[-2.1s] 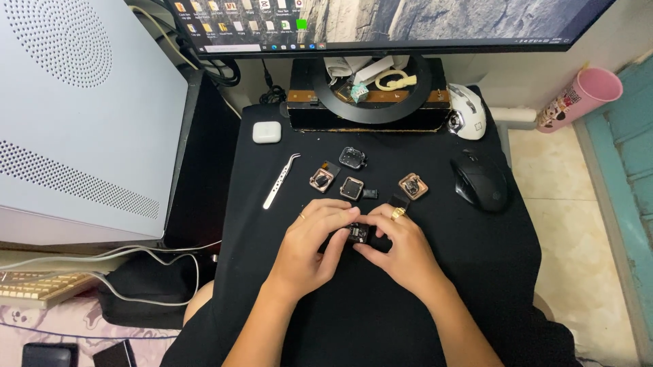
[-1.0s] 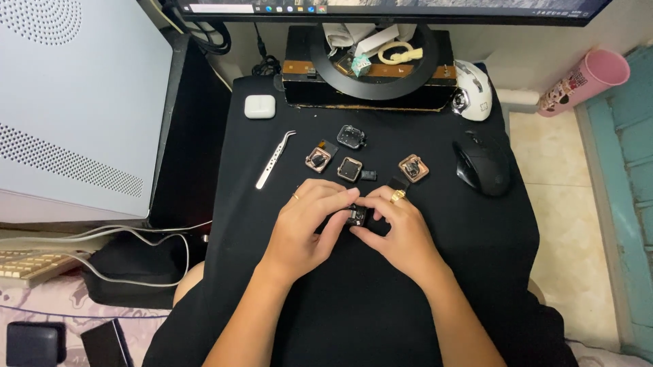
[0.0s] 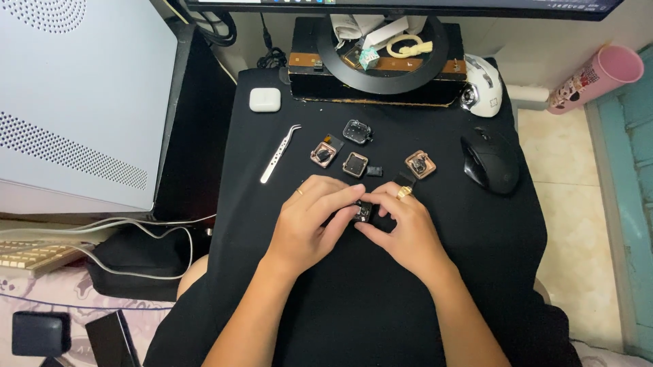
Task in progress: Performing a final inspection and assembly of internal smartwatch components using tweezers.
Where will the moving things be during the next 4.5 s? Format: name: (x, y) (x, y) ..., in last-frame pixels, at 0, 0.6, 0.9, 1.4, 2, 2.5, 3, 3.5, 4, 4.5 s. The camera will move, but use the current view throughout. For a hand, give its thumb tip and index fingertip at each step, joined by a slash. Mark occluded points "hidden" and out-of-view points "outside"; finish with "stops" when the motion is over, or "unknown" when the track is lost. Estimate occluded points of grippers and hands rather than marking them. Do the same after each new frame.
left hand: (355, 206)/(364, 188) (349, 199)/(364, 182) (347, 198)/(360, 180) (349, 206)/(355, 184) (351, 205)/(357, 184) (351, 203)/(361, 182) (347, 198)/(360, 175) (349, 203)/(358, 176) stops

